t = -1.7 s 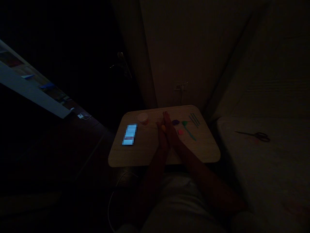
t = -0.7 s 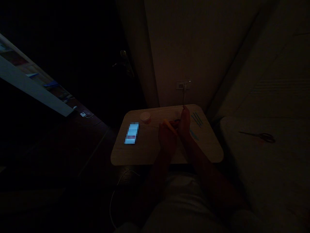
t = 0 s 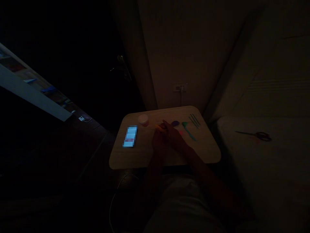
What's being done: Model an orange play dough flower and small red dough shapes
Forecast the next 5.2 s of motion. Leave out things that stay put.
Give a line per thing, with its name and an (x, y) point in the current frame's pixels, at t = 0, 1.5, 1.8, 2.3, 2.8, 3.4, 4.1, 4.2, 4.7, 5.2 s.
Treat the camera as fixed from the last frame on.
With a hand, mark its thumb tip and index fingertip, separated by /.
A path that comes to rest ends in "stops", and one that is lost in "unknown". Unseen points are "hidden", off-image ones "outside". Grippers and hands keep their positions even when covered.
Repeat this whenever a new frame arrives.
left hand: (158, 127)/(163, 127) (162, 142)/(163, 133) (164, 151)/(164, 140) (164, 143)/(163, 134) (164, 142)/(164, 133) (166, 142)/(166, 135) (166, 144)/(165, 135) (168, 150)/(166, 138) (165, 142)/(164, 133) (166, 145)/(165, 135)
right hand: (163, 132)/(161, 122) (164, 142)/(161, 134) (168, 152)/(162, 142) (166, 143)/(161, 135) (166, 141)/(162, 133) (168, 141)/(164, 133) (168, 144)/(164, 135) (169, 149)/(165, 139) (167, 141)/(164, 133) (168, 143)/(164, 134)

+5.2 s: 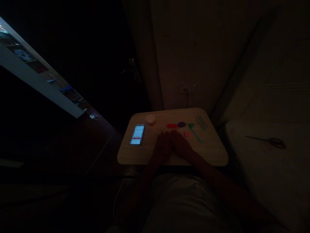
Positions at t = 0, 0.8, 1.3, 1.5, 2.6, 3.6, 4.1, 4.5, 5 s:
left hand: (171, 145)/(170, 135) (173, 147)/(172, 136) (172, 144)/(171, 134) (174, 152)/(172, 139) (175, 150)/(173, 138) (174, 147)/(172, 135) (176, 156)/(174, 141) (174, 149)/(173, 136) (174, 145)/(172, 133)
right hand: (173, 143)/(169, 134) (175, 146)/(170, 136) (173, 143)/(169, 134) (175, 151)/(171, 139) (175, 149)/(171, 138) (174, 146)/(171, 135) (174, 154)/(171, 142) (174, 146)/(170, 136) (173, 142)/(170, 133)

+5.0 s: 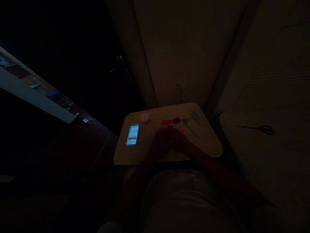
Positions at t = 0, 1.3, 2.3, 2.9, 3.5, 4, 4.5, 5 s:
left hand: (170, 142)/(168, 130) (165, 143)/(163, 130) (166, 150)/(165, 136) (166, 143)/(166, 130) (166, 139)/(166, 127) (166, 145)/(165, 133) (168, 151)/(165, 137) (167, 137)/(167, 125)
right hand: (169, 139)/(165, 130) (160, 141)/(160, 130) (157, 153)/(162, 135) (157, 144)/(161, 130) (157, 140)/(162, 127) (157, 147)/(162, 131) (158, 155)/(163, 136) (158, 137)/(163, 125)

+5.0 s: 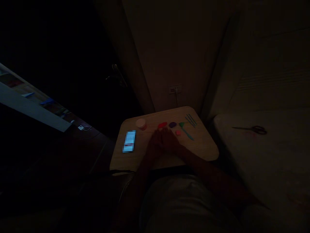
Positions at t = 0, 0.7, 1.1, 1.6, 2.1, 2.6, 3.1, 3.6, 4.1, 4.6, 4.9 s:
orange play dough: hidden hidden hidden hidden hidden hidden hidden hidden hidden (165, 145) (161, 138)
left hand: (164, 142)/(164, 130) (165, 143)/(164, 131) (166, 153)/(164, 139) (166, 144)/(165, 132) (166, 149)/(165, 136) (167, 159)/(166, 143) (165, 148)/(165, 135) (166, 153)/(165, 138) (166, 163)/(166, 147) (160, 149)/(164, 146) (159, 143)/(160, 137)
right hand: (155, 142)/(160, 130) (156, 142)/(160, 130) (157, 156)/(161, 139) (156, 143)/(162, 131) (158, 148)/(162, 134) (158, 160)/(163, 142) (159, 147)/(164, 134) (158, 152)/(163, 137) (161, 166)/(164, 147) (171, 147)/(167, 145) (167, 142)/(164, 138)

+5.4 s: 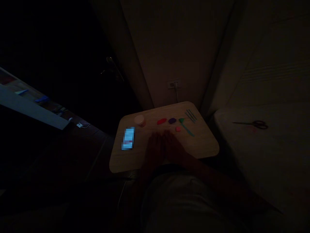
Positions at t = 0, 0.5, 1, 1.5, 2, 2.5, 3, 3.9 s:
left hand: (162, 145)/(163, 134) (163, 146)/(164, 136) (162, 142)/(164, 132) (162, 139)/(163, 130) (161, 137)/(160, 128) (161, 136)/(158, 127) (161, 138)/(157, 128) (161, 144)/(156, 133)
right hand: (165, 146)/(161, 135) (165, 148)/(161, 136) (163, 144)/(161, 132) (163, 142)/(162, 130) (164, 139)/(163, 129) (164, 138)/(164, 127) (164, 138)/(165, 127) (165, 145)/(166, 133)

